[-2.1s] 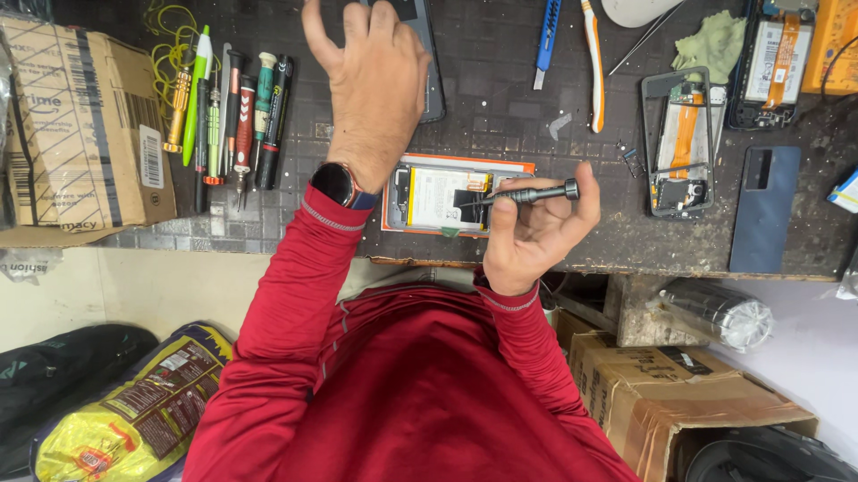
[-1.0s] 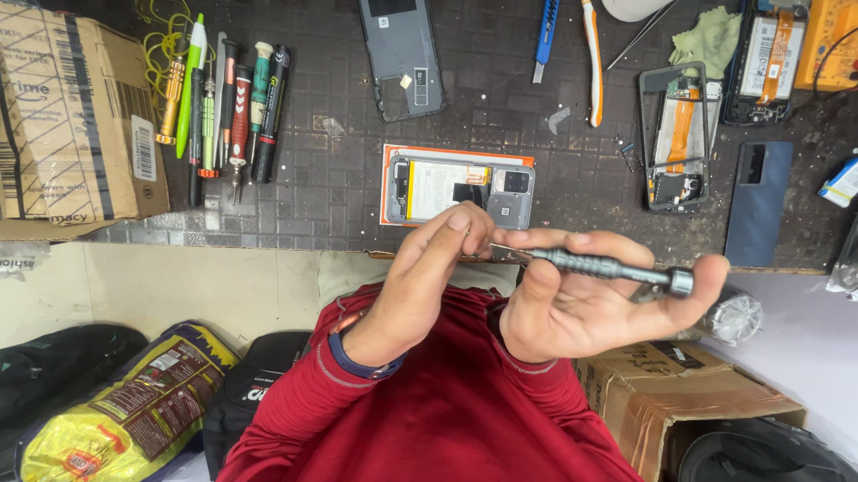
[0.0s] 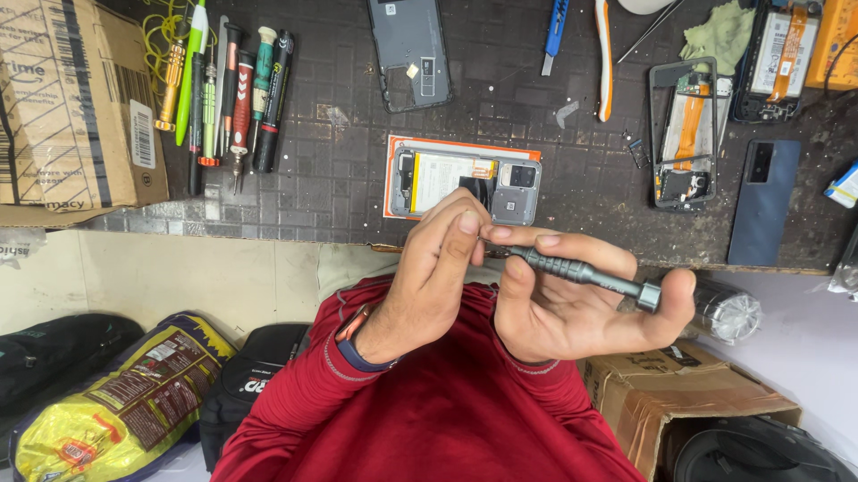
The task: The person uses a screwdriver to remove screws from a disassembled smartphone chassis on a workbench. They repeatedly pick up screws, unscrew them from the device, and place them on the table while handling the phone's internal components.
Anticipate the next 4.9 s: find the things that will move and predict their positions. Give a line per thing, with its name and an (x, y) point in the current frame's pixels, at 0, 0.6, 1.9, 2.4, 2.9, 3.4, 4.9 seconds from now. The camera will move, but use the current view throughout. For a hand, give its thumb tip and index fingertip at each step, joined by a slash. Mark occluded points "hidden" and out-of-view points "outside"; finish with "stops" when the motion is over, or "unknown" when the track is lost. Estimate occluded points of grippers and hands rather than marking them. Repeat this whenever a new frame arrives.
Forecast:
grey metal precision screwdriver: (572, 272) (565, 276) (434, 152) (408, 162) (409, 164) (413, 163) (599, 180)
left hand: (468, 214)/(483, 246) (463, 218)/(485, 242) (433, 226)/(390, 165) (432, 221)/(392, 169) (432, 222)/(392, 170) (427, 224)/(390, 172) (410, 82)/(402, 82)
right hand: (520, 257)/(691, 290) (513, 257)/(677, 298) (418, 170)/(452, 109) (426, 208)/(406, 137) (430, 208)/(418, 126) (410, 182)/(418, 139) (574, 177)/(661, 166)

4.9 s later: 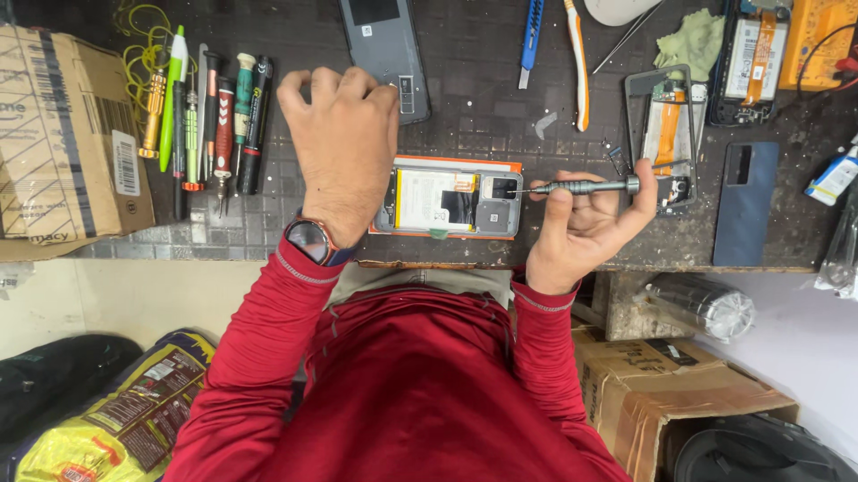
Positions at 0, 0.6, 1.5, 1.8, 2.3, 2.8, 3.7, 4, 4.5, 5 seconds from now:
grey metal precision screwdriver: (585, 186) (582, 186) (608, 182) (604, 247) (553, 260) (552, 293) (465, 197) (433, 203) (404, 215) (403, 222)
left hand: (394, 97)/(385, 97) (393, 93)/(374, 100) (408, 201)/(429, 207) (405, 198)/(435, 219) (412, 228)/(427, 275) (427, 237)/(450, 274) (405, 245)/(360, 203) (408, 239)/(366, 192) (408, 239)/(378, 195) (409, 233)/(377, 195)
right hand: (559, 184)/(644, 171) (562, 183)/(641, 170) (591, 176)/(678, 163) (559, 244)/(723, 235) (501, 269)/(684, 248) (497, 284)/(676, 309) (437, 211)/(513, 155) (417, 223)/(448, 170) (403, 232)/(405, 207) (428, 257)/(396, 211)

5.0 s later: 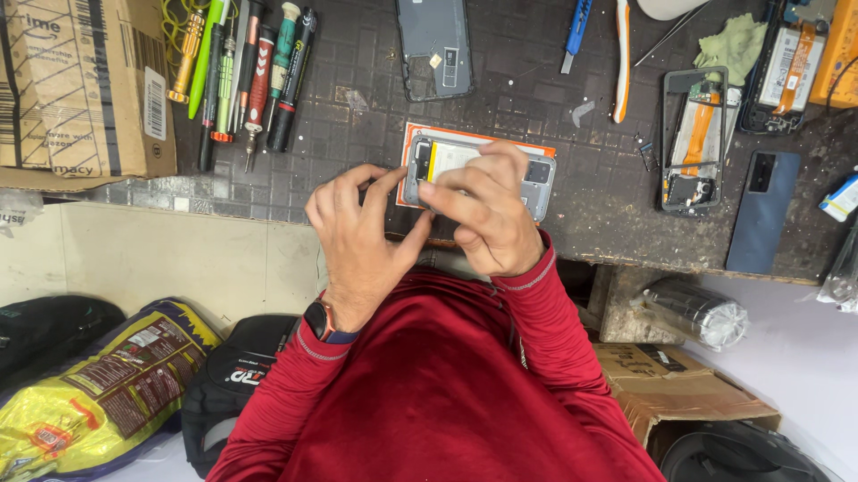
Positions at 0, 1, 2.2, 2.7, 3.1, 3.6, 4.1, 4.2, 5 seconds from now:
grey metal precision screwdriver: (429, 197) (438, 193) (539, 200) (536, 200) (537, 201) (541, 197) (554, 198) (555, 198) (575, 263)
left hand: (425, 213)/(398, 170) (426, 213)/(399, 171) (429, 44)/(425, 37) (432, 45)/(417, 37) (416, 29)/(410, 28) outside/(375, 22) (350, 63)/(358, 87) (347, 66)/(351, 95) (427, 154)/(460, 192)
right hand: (451, 234)/(421, 186) (430, 227)/(447, 178) (516, 203)/(591, 187) (514, 202)/(587, 185) (515, 203)/(590, 184) (521, 198)/(597, 179) (537, 200)/(613, 182) (537, 199)/(614, 185) (551, 257)/(683, 278)

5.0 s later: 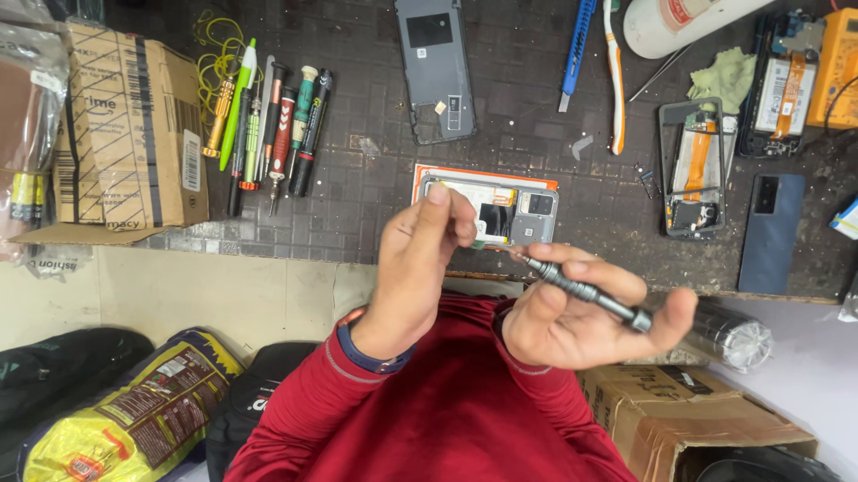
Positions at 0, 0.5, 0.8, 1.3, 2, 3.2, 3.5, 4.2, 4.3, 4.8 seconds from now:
grey metal precision screwdriver: (583, 291) (579, 285) (574, 281) (569, 283) (505, 183) (439, 171) (442, 163) (441, 162) (440, 163) (435, 166)
left hand: (436, 191)/(469, 224) (471, 220)/(490, 256) (475, 216)/(487, 245) (479, 220)/(483, 252) (430, 218)/(401, 181) (457, 237)/(419, 195) stops
right hand: (559, 285)/(691, 303) (557, 274)/(698, 297) (550, 267)/(671, 289) (521, 258)/(666, 292) (477, 196)/(554, 157) (451, 180)/(446, 139) (451, 180)/(447, 119) (456, 173)/(439, 116) (457, 175)/(440, 125) (431, 182)/(430, 126)

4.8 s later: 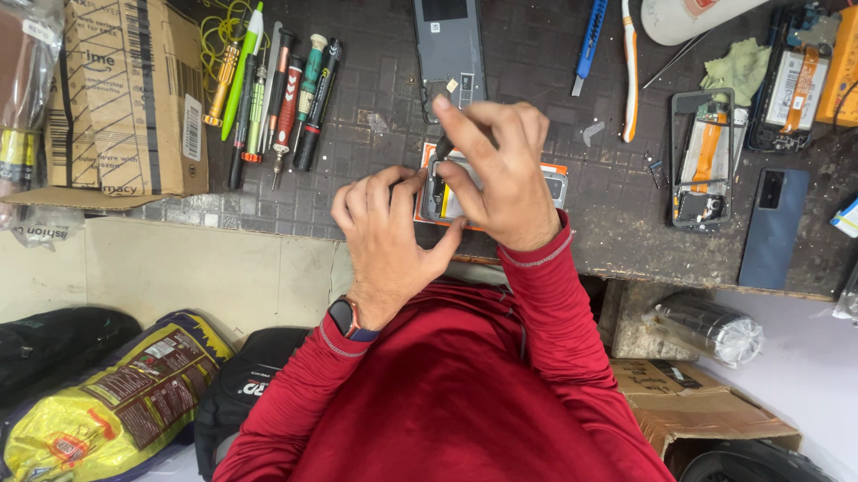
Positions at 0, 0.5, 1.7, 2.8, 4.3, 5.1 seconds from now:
grey metal precision screwdriver: (442, 147) (434, 151) (640, 170) (628, 221) (551, 234) (461, 196)
left hand: (459, 222)/(419, 175) (458, 223)/(419, 176) (436, 78)/(431, 74) (484, 186)/(494, 212) (426, 189)/(441, 171) (448, 236)/(424, 186)
right hand: (437, 164)/(441, 104) (430, 157)/(428, 109) (636, 166)/(700, 151) (592, 218)/(709, 214) (508, 229)/(634, 230) (449, 205)/(484, 175)

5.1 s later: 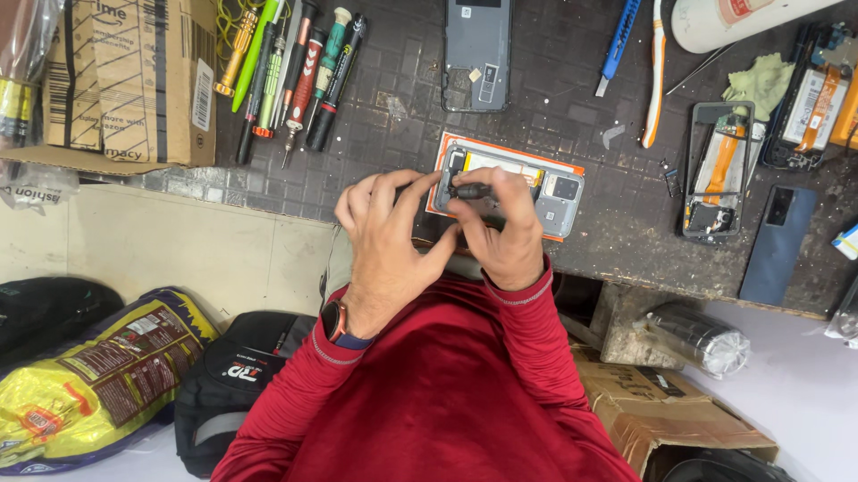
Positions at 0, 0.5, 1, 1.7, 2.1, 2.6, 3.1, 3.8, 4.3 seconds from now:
grey metal precision screwdriver: (472, 190) (462, 191) (467, 183) (476, 208) (595, 216) (570, 213) (580, 212) (626, 210) (637, 238)
left hand: (453, 230)/(433, 176) (449, 223)/(435, 176) (449, 222)/(433, 176) (433, 227)/(429, 179) (455, 88)/(446, 62) (460, 66)/(456, 60) (463, 48)/(455, 41) (431, 62)/(426, 77) (458, 197)/(465, 235)
right hand: (457, 198)/(500, 170) (490, 249)/(467, 173) (488, 233)/(488, 162) (458, 208)/(497, 189) (576, 213)/(669, 218) (546, 213)/(634, 206) (558, 209)/(640, 209) (624, 211)/(691, 211) (612, 234)/(707, 241)

